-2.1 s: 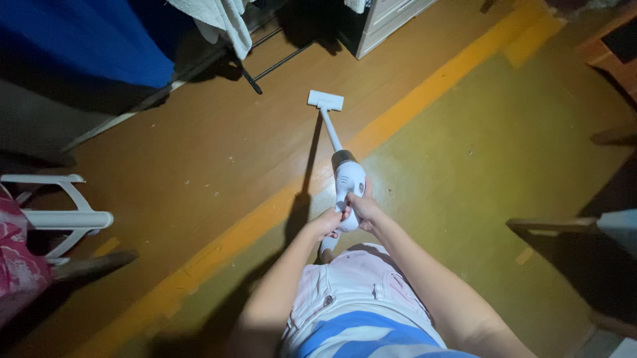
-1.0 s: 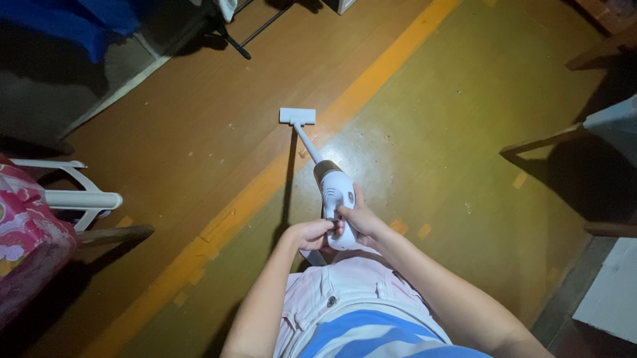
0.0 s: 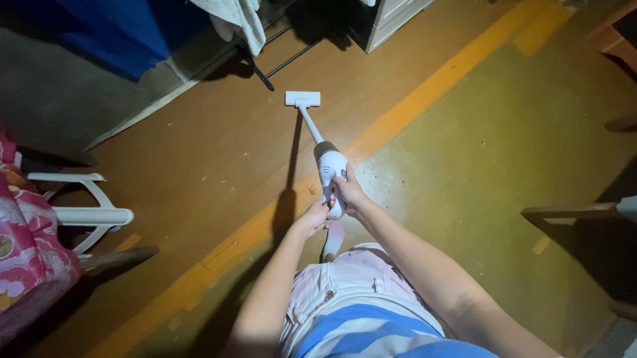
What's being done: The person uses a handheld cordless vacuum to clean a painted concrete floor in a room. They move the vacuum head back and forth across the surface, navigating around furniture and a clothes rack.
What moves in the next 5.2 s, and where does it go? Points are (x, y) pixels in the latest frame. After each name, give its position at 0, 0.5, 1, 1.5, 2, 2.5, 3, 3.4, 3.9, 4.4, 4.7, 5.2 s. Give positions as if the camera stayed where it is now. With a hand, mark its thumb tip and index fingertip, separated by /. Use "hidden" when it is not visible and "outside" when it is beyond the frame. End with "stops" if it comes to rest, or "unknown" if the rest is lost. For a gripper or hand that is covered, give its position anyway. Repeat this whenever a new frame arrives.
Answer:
white cordless stick vacuum: (326, 155) (346, 176) (394, 238) (417, 222) (424, 158) (425, 135) (403, 160) (374, 190) (357, 168) (360, 112) (360, 107) (383, 124)
left hand: (334, 199)/(337, 206) (349, 212)/(345, 223) (381, 276)/(377, 286) (397, 258)/(390, 269) (407, 196)/(405, 207) (412, 176)/(411, 186) (390, 203)/(391, 211) (371, 233)/(370, 243) (362, 212)/(360, 221) (374, 160)/(378, 163) (375, 149)/(377, 155) (388, 162)/(384, 176)
right hand: (333, 180)/(349, 163) (352, 197)/(361, 184) (393, 266)/(411, 257) (411, 250)/(428, 241) (420, 182)/(439, 176) (422, 161)/(442, 151) (400, 190)/(424, 173) (376, 224)/(396, 203) (366, 203)/(381, 177) (373, 138)/(383, 117) (372, 131)/(384, 112) (387, 145)/(393, 135)

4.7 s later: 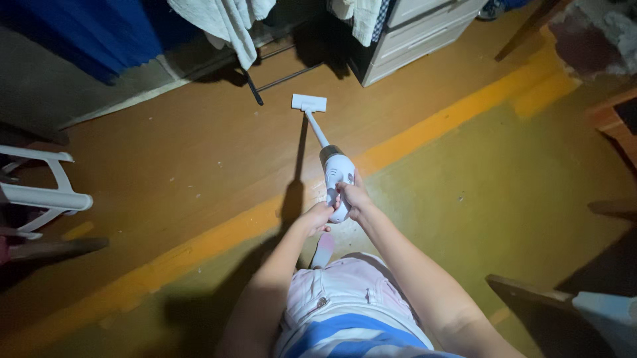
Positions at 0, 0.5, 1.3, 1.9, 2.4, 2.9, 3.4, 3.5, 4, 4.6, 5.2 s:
white cordless stick vacuum: (332, 158) (349, 183) (396, 274) (430, 240) (441, 199) (428, 210) (378, 239) (373, 241) (369, 220) (367, 159) (359, 168)
left hand: (339, 203)/(340, 210) (346, 222)/(340, 234) (367, 308)/(371, 312) (399, 272)/(401, 277) (415, 231)/(414, 240) (402, 244)/(401, 255) (355, 278)/(355, 287) (353, 282)/(352, 289) (351, 264)/(352, 271) (359, 202)/(360, 212) (351, 212)/(352, 223)
right hand: (338, 186)/(356, 168) (347, 205)/(357, 196) (383, 299)/(396, 294) (418, 262)/(437, 259) (429, 222)/(450, 220) (413, 235)/(440, 232) (365, 271)/(392, 257) (360, 274)/(386, 258) (358, 255)/(384, 238) (363, 187)/(385, 176) (354, 198)/(376, 183)

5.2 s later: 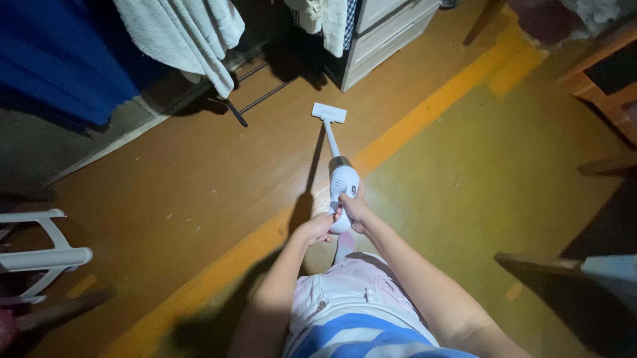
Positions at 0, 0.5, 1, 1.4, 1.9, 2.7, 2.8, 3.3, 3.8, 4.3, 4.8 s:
white cordless stick vacuum: (340, 168) (308, 221) (301, 197) (311, 148) (315, 140) (345, 249) (354, 260) (398, 266) (439, 211) (451, 187) (423, 203)
left hand: (340, 213)/(342, 224) (309, 267)/(306, 275) (300, 244)/(299, 250) (308, 188)/(311, 198) (315, 182)/(315, 191) (321, 285)/(320, 293) (328, 294)/(327, 303) (365, 297)/(365, 305) (408, 244)/(406, 252) (425, 218)/(419, 229) (397, 241)/(397, 250)
right hand: (339, 198)/(359, 180) (305, 256)/(333, 235) (297, 228)/(315, 209) (310, 171)/(324, 159) (314, 164)/(331, 153) (333, 274)/(347, 269) (341, 286)/(356, 280) (382, 293)/(403, 290) (425, 231)/(443, 229) (435, 209)/(457, 210) (410, 228)/(435, 226)

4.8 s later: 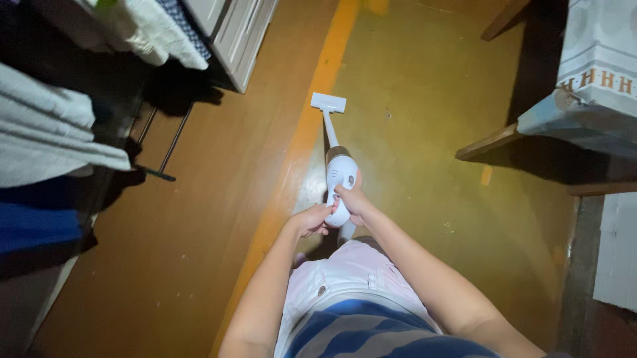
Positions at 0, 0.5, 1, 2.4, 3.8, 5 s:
white cordless stick vacuum: (338, 158) (306, 194) (291, 142) (324, 156) (415, 108) (393, 168)
left hand: (335, 207)/(341, 214) (317, 244)/(321, 253) (304, 189)/(306, 196) (325, 199)/(328, 207) (407, 150)/(410, 162) (390, 216)/(394, 223)
right hand: (335, 190)/(362, 172) (309, 232)/(329, 201) (298, 171)/(315, 148) (327, 179)/(335, 170) (415, 130)/(433, 122) (395, 198)/(413, 180)

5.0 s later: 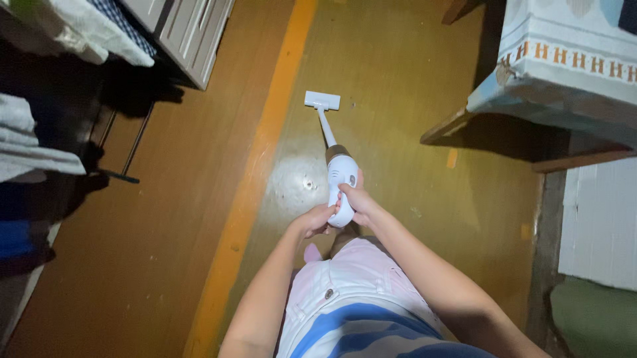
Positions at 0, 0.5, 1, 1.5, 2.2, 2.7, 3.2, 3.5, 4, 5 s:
white cordless stick vacuum: (337, 157) (330, 167) (329, 112) (330, 115) (349, 199) (379, 249) (386, 223) (381, 170) (379, 101) (364, 112)
left hand: (338, 207)/(343, 214) (339, 218)/(342, 223) (349, 152)/(354, 158) (348, 156)/(354, 160) (370, 243)/(377, 253) (394, 306)/(397, 313) (389, 274)/(393, 278) (377, 213)/(383, 223) (381, 137)/(384, 148) (365, 156)/(364, 168)
right hand: (339, 187)/(358, 168) (336, 197)/(354, 173) (345, 132)/(358, 116) (343, 139)/(351, 120) (368, 231)/(381, 204) (397, 276)/(404, 255) (393, 246)/(411, 228) (384, 190)/(402, 178) (383, 117)/(400, 113) (365, 136)/(385, 126)

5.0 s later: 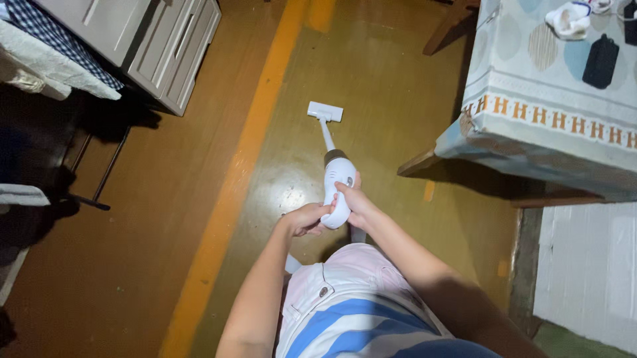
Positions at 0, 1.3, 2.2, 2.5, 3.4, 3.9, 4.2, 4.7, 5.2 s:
white cordless stick vacuum: (336, 161) (324, 99) (332, 85) (342, 133) (364, 173) (394, 127) (407, 107) (410, 107) (398, 120)
left hand: (336, 206)/(335, 217) (319, 139)/(327, 149) (324, 125)/(329, 135) (326, 169)/(329, 180) (345, 205)/(341, 220) (381, 159)/(379, 175) (394, 144)/(393, 157) (396, 151)/(395, 158) (390, 163)/(394, 173)
right hand: (336, 185)/(359, 174) (322, 117)/(343, 108) (332, 102)/(349, 100) (338, 150)/(354, 148) (352, 190)/(376, 190) (387, 145)/(398, 142) (405, 126)/(422, 124) (406, 130)/(426, 126) (400, 142)/(418, 135)

